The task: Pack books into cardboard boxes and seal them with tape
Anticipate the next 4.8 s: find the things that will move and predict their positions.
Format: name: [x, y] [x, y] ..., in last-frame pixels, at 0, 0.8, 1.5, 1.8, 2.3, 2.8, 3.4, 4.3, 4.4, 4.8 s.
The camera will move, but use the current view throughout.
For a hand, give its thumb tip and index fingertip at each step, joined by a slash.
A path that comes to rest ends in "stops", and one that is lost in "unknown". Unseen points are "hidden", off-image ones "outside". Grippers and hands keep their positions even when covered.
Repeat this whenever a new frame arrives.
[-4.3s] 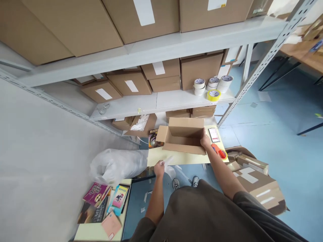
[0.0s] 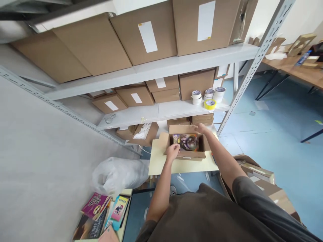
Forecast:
cardboard shipping box: [186, 143] [185, 144] [176, 148] [177, 148] [177, 149] [176, 148] [177, 148] [179, 148] [178, 149] [181, 151]
orange and blue tape dispenser: [218, 160] [218, 160] [218, 160] [218, 160] [218, 160] [218, 160] [217, 156] [205, 145] [196, 142] [177, 146]
left hand: [179, 145]/[180, 146] [171, 149]/[171, 148] [163, 150]/[157, 144] [165, 147]/[157, 137] [165, 138]/[166, 137] [166, 146]/[158, 142] unknown
right hand: [195, 129]/[192, 125] [209, 145]/[210, 140] [189, 145]/[191, 141] [190, 146]/[196, 140] [191, 147]/[196, 139] [191, 149]/[191, 142] [221, 156]/[222, 151] [205, 150]/[207, 148] [196, 147]/[198, 147] [176, 147]/[181, 148]

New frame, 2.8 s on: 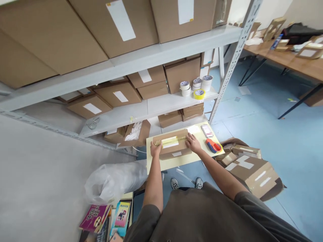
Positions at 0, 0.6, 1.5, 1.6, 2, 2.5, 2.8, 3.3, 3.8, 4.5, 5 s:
orange and blue tape dispenser: [213, 145] [211, 144] [200, 136] [190, 135] [174, 141] [175, 141] [177, 141] [176, 140] [184, 136] [180, 136] [180, 138]
right hand: [187, 141]/[185, 135] [215, 143]/[216, 138] [200, 140]/[201, 138] [191, 139]/[193, 138] [172, 142]/[176, 143] [174, 144]/[177, 144] [177, 145]/[179, 144] [176, 142]/[179, 143] [179, 135]/[186, 137] [176, 135]/[183, 136] [175, 136]/[183, 138]

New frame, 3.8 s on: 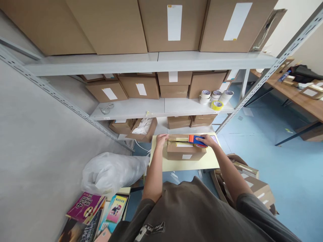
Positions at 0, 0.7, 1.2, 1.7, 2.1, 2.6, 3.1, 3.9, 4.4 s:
cardboard shipping box: [186, 148] [186, 148] [186, 148] [186, 148] [186, 148] [192, 147] [191, 146] [181, 145] [176, 146]
orange and blue tape dispenser: [197, 141] [193, 140] [192, 141] [192, 143] [193, 143] [207, 142] [224, 141] [198, 134] [172, 135]
left hand: [171, 135]/[170, 136] [157, 139]/[156, 140] [164, 142]/[163, 145] unknown
right hand: [195, 138]/[201, 142] [191, 138]/[197, 141] [190, 139]/[196, 142] [190, 140]/[196, 143] [191, 142]/[197, 144] [204, 141]/[210, 143] [222, 141]/[230, 142] [198, 133]/[205, 135] [171, 135]/[178, 135]

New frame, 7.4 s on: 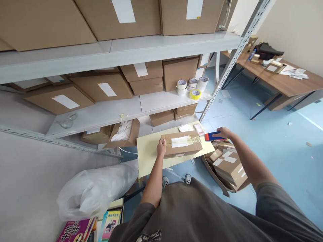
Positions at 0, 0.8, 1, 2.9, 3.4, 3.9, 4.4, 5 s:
cardboard shipping box: [181, 145] [163, 144] [159, 148] [168, 141] [166, 137] stops
orange and blue tape dispenser: [214, 136] [163, 134] [150, 141] [199, 142] stops
left hand: [164, 140]/[161, 139] [142, 147]/[144, 149] [137, 145]/[140, 144] [153, 134]/[154, 136] [150, 135]/[153, 137] [155, 149]/[155, 148] [153, 142]/[150, 139] [179, 124]/[175, 122]
right hand: [212, 135]/[219, 135] [161, 133]/[169, 133] [146, 140]/[155, 139] [197, 144]/[198, 143] [182, 131]/[179, 131] unknown

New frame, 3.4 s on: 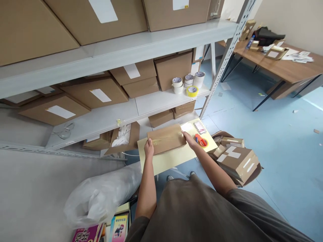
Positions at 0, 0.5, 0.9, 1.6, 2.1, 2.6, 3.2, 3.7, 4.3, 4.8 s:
white adhesive label: hidden hidden hidden hidden hidden hidden hidden [198, 117] [167, 132] [146, 140]
left hand: [149, 138]/[153, 140] [156, 151]/[155, 150] [152, 145]/[150, 142] [178, 124]/[174, 121] [181, 127]/[178, 126] [185, 126]/[184, 125] [188, 121]/[186, 123] [190, 121]/[188, 120] [167, 135]/[166, 136] [148, 144]/[149, 142]

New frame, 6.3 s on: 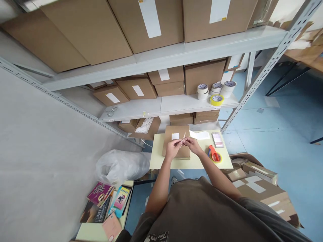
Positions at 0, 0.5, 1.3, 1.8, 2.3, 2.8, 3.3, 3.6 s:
white adhesive label: [183, 138] [187, 143] [188, 143] [189, 139] [177, 135] [150, 136] [128, 145] [139, 139]
label backing paper: hidden hidden hidden hidden [187, 135] [166, 133] hidden hidden
left hand: [182, 141]/[181, 141] [187, 141]/[187, 141] [188, 140]/[187, 140] [188, 139]/[188, 139] [171, 133]/[172, 136] [146, 136]/[149, 137] [127, 147]/[130, 147] [139, 144]/[141, 144]
right hand: [183, 141]/[182, 144] [188, 141]/[187, 144] [188, 141]/[188, 143] [191, 140]/[191, 142] [190, 134]/[193, 137] [166, 134]/[169, 134] [139, 126]/[143, 128] [143, 136]/[146, 141]

